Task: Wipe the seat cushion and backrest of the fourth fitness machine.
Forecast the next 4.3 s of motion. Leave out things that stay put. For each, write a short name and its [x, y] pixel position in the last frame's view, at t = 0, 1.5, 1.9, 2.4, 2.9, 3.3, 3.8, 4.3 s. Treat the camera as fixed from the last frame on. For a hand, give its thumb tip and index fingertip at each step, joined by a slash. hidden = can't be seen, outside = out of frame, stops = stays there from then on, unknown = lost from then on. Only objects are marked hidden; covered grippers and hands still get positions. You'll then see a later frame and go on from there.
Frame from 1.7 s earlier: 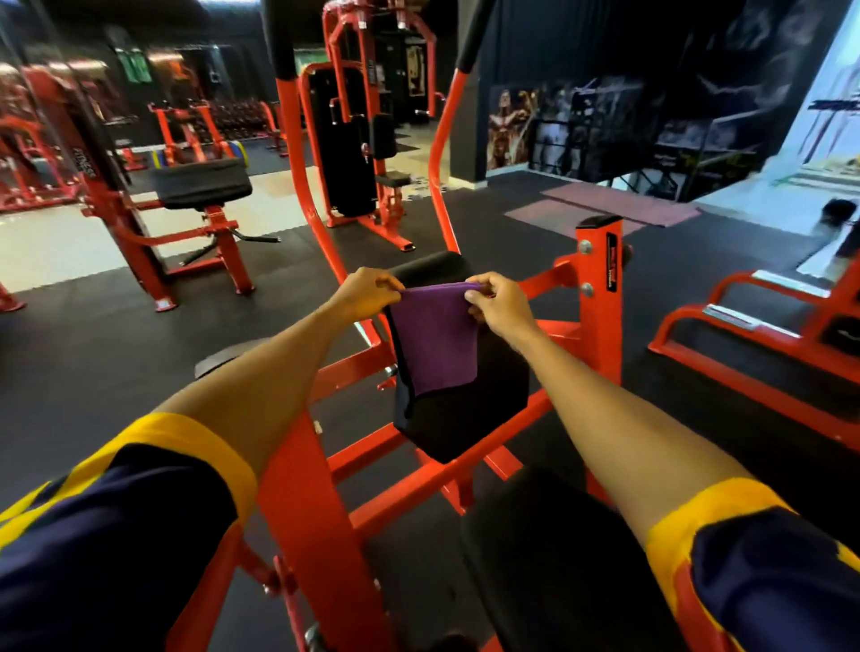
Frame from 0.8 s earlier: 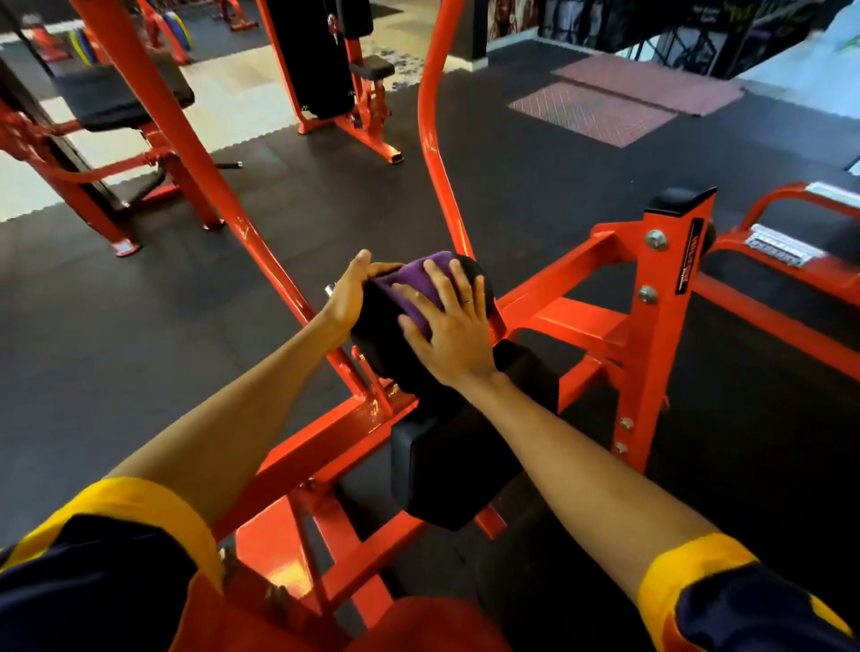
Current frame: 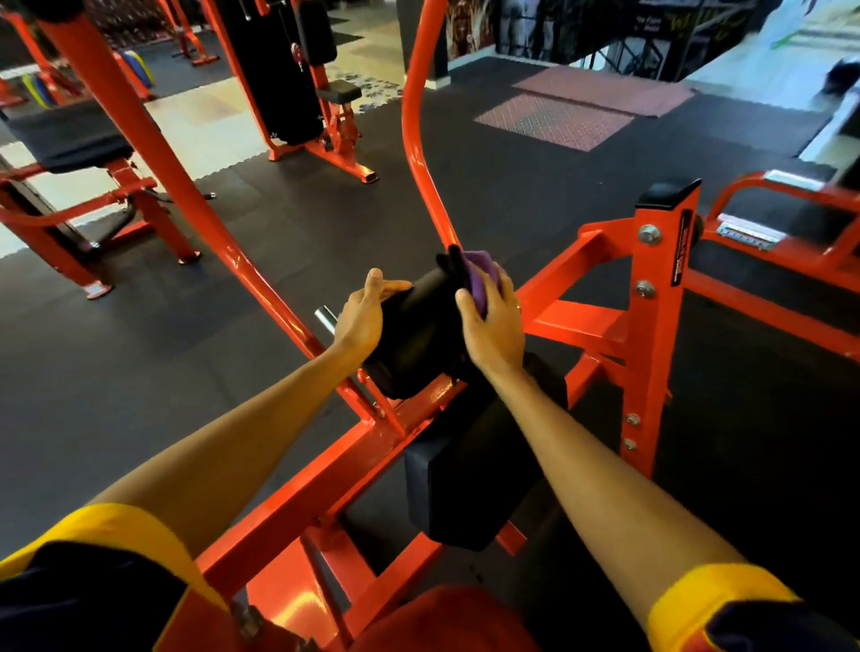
purple cleaning cloth: [476, 282] [441, 299] [408, 340] [427, 331] [461, 293] [464, 275] [460, 285] [431, 312]
left hand: [373, 271]/[414, 290] [389, 307]/[405, 297] [383, 305]/[397, 316] [383, 306]/[395, 308] [387, 305]/[392, 303] [396, 326]/[391, 303] [387, 305]/[395, 299] [392, 306]/[396, 291]
right hand: [462, 290]/[472, 262] [423, 302]/[443, 276] [383, 349]/[403, 310] [397, 349]/[417, 312] [429, 315]/[444, 288] [455, 279]/[464, 261] [452, 295]/[461, 273] [426, 319]/[431, 290]

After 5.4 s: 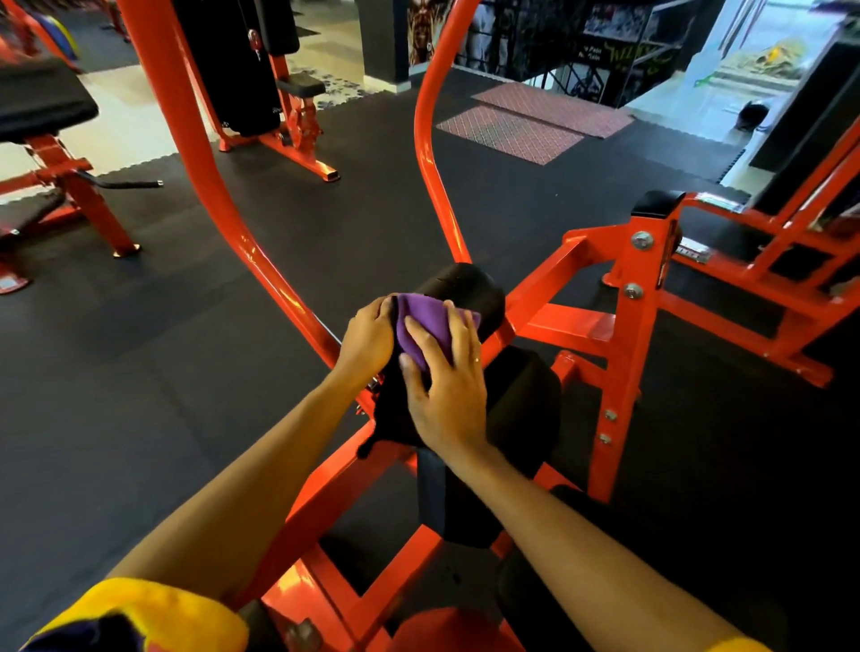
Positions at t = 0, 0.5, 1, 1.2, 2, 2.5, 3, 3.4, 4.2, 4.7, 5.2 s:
purple cleaning cloth: [423, 332] [458, 295] [470, 275] [429, 325] [460, 271] [459, 319] [480, 422] [454, 439] [503, 390] [475, 405] [485, 399]
left hand: [389, 303]/[407, 303] [398, 303]/[403, 289] [396, 305]/[405, 288] [394, 303]/[406, 299] [395, 301]/[400, 296] [405, 315]/[403, 297] [421, 423]/[408, 394] [443, 486]/[419, 469] [444, 489]/[414, 469] [454, 478]/[434, 445] [468, 456]/[447, 427]
right hand: [408, 351]/[414, 320] [440, 321]/[448, 293] [468, 284]/[463, 265] [422, 344]/[418, 314] [453, 283]/[451, 272] [451, 363]/[453, 325] [484, 462]/[475, 423] [440, 472]/[437, 441] [487, 389]/[486, 377] [471, 409]/[471, 392] [476, 419]/[471, 407]

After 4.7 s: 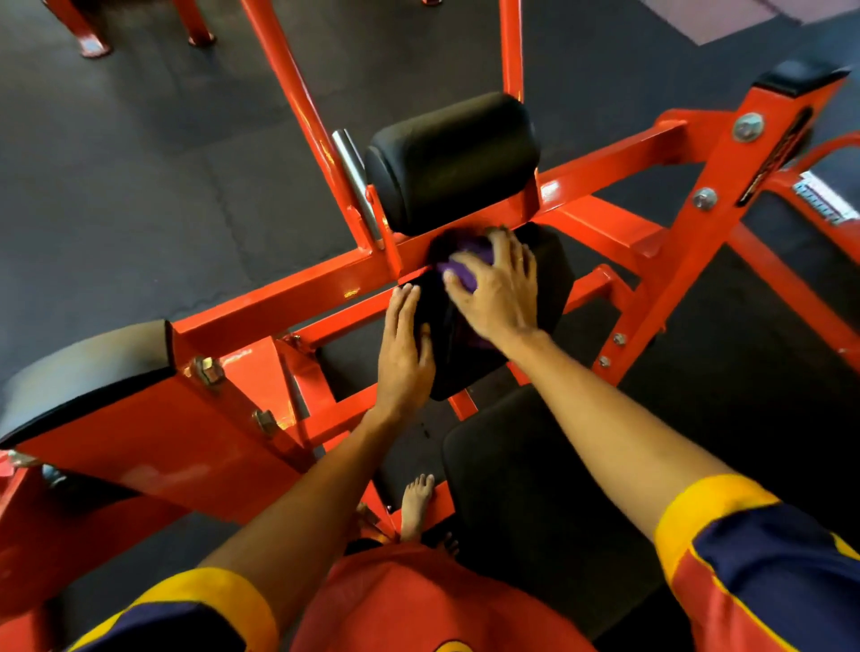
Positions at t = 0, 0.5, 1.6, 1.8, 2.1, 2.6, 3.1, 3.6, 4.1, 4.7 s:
purple cleaning cloth: [468, 266] [479, 262] [565, 230] [559, 234] [569, 243] [583, 267] [568, 299] [542, 320] [511, 353] [428, 342]
left hand: [421, 325]/[413, 289] [441, 310]/[432, 279] [520, 266]/[516, 231] [511, 265]/[517, 230] [513, 266]/[518, 232] [508, 259]/[519, 231] [505, 258]/[517, 232] [503, 259]/[520, 233] [495, 269]/[514, 241] [459, 295]/[483, 271]
right hand: [461, 268]/[469, 253] [461, 279]/[463, 267] [552, 231]/[551, 225] [555, 224]/[548, 225] [581, 219]/[559, 237] [574, 255]/[577, 255] [543, 295]/[565, 285] [523, 313]/[545, 307] [494, 343]/[519, 347] [379, 341]/[459, 338]

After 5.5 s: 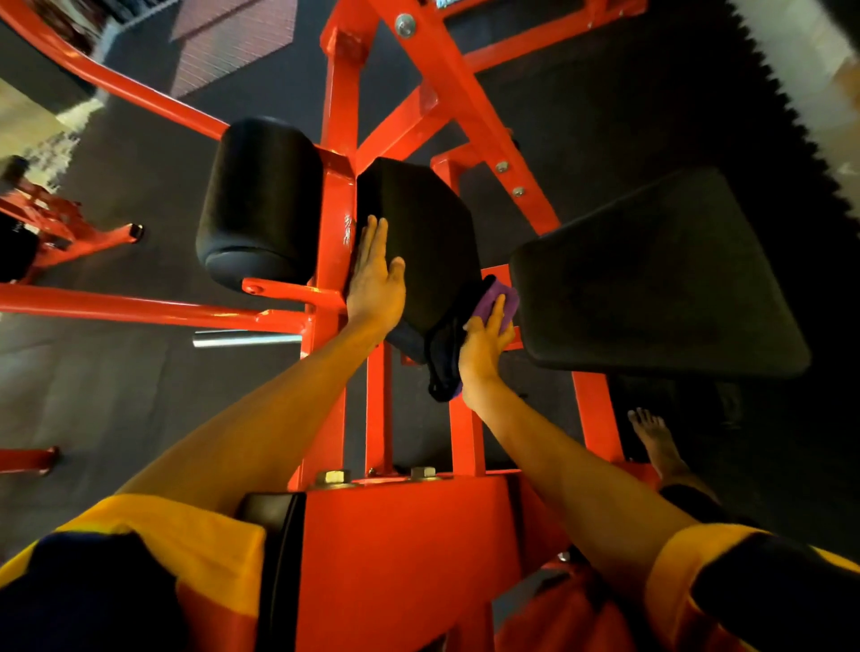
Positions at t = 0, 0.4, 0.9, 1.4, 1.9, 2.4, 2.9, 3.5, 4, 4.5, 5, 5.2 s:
purple cleaning cloth: [481, 320] [464, 338] [464, 256] [484, 253] [473, 256] [462, 241] [441, 200] [413, 151] [464, 210] [459, 192] [481, 219] [473, 225]
left hand: [396, 262]/[380, 221] [394, 261]/[380, 220] [394, 261]/[378, 220] [400, 264]/[381, 225] [401, 265]/[382, 224] [406, 266]/[379, 223] [423, 221]/[400, 180] [430, 214]/[404, 174] stops
right hand: [471, 322]/[499, 301] [457, 322]/[490, 310] [441, 273]/[457, 246] [474, 249]/[496, 245] [461, 272]/[470, 239] [444, 267]/[456, 234] [438, 230]/[437, 206] [409, 166]/[402, 156] [441, 173]/[436, 193] [443, 201]/[456, 190] [462, 225]/[476, 218] [450, 249]/[466, 224]

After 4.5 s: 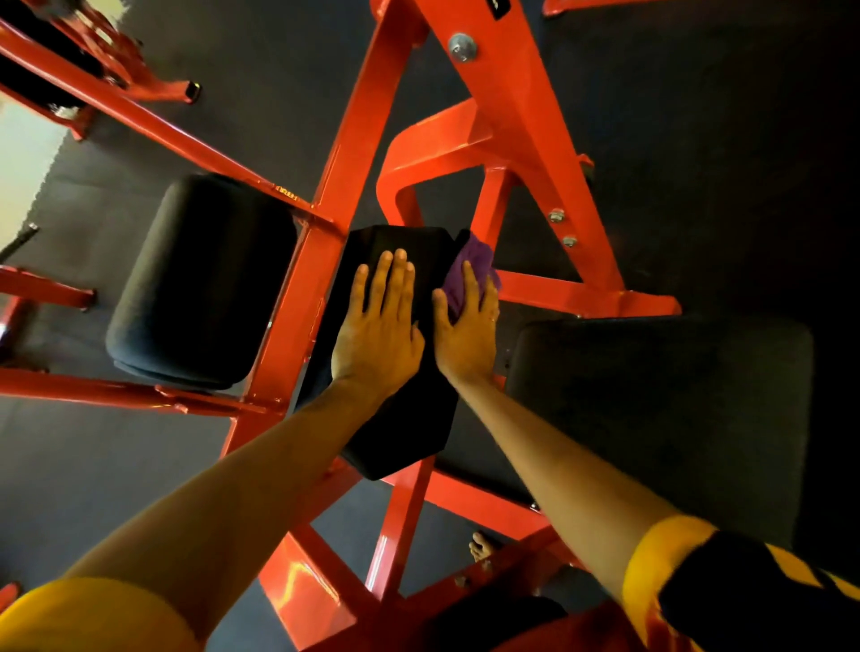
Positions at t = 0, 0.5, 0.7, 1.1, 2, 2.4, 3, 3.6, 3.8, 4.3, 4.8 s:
purple cleaning cloth: [470, 276] [484, 315] [466, 330] [475, 361] [440, 438] [459, 416] [522, 413] [510, 388] [517, 400] [509, 405] [530, 440]
left hand: [417, 315]/[402, 257] [418, 315]/[402, 258] [417, 315]/[401, 258] [415, 318]/[401, 263] [410, 398]/[408, 341] [412, 397]/[412, 341] [468, 426]/[466, 371] [465, 413]/[471, 367] [464, 413]/[472, 369] [470, 408]/[470, 366] [496, 455]/[480, 435]
right hand: [444, 288]/[471, 266] [456, 321]/[483, 306] [427, 354]/[462, 321] [457, 351]/[478, 346] [420, 422]/[462, 421] [456, 404]/[465, 395] [497, 439]/[517, 402] [501, 434]/[495, 402] [499, 450]/[498, 419] [501, 440]/[493, 407] [527, 482]/[507, 454]

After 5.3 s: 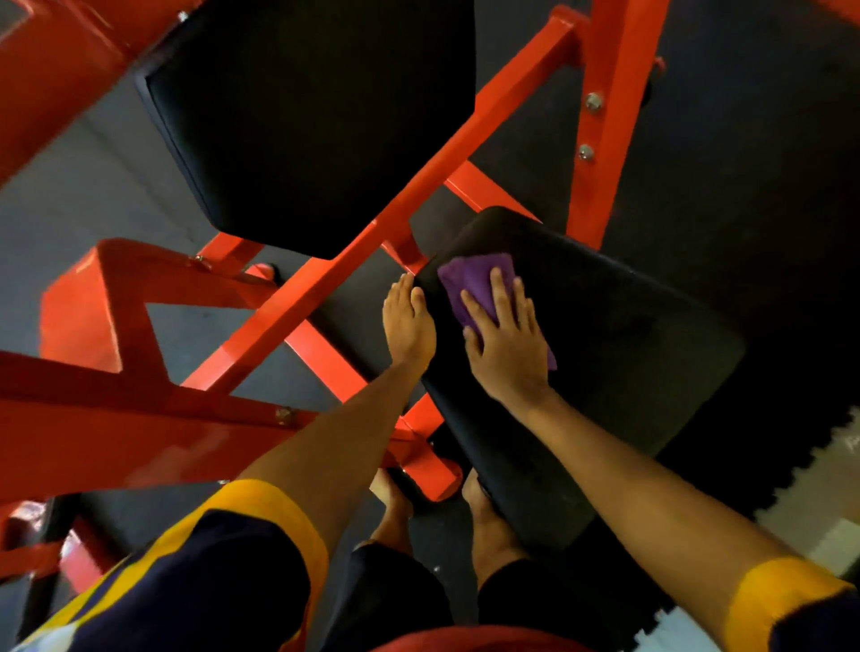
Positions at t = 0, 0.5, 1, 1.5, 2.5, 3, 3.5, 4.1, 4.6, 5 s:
purple cleaning cloth: [484, 293] [458, 254] [441, 257] [443, 244] [519, 259] [554, 247] [499, 215] [521, 215] [554, 240] [563, 296]
left hand: [412, 296]/[410, 282] [426, 297]/[403, 278] [423, 304]/[401, 284] [426, 304]/[404, 281] [443, 292]/[430, 256] [481, 248]/[460, 227] [481, 249]/[459, 227] [481, 253]/[459, 226] [482, 251]/[460, 227] [474, 268]/[460, 236]
right hand: [472, 330]/[472, 291] [452, 289]/[447, 251] [421, 291]/[412, 263] [432, 253]/[447, 251] [502, 283]/[512, 247] [537, 276]/[546, 240] [475, 205]/[481, 202] [494, 210]/[496, 203] [522, 244]/[537, 217] [523, 302]/[558, 269]

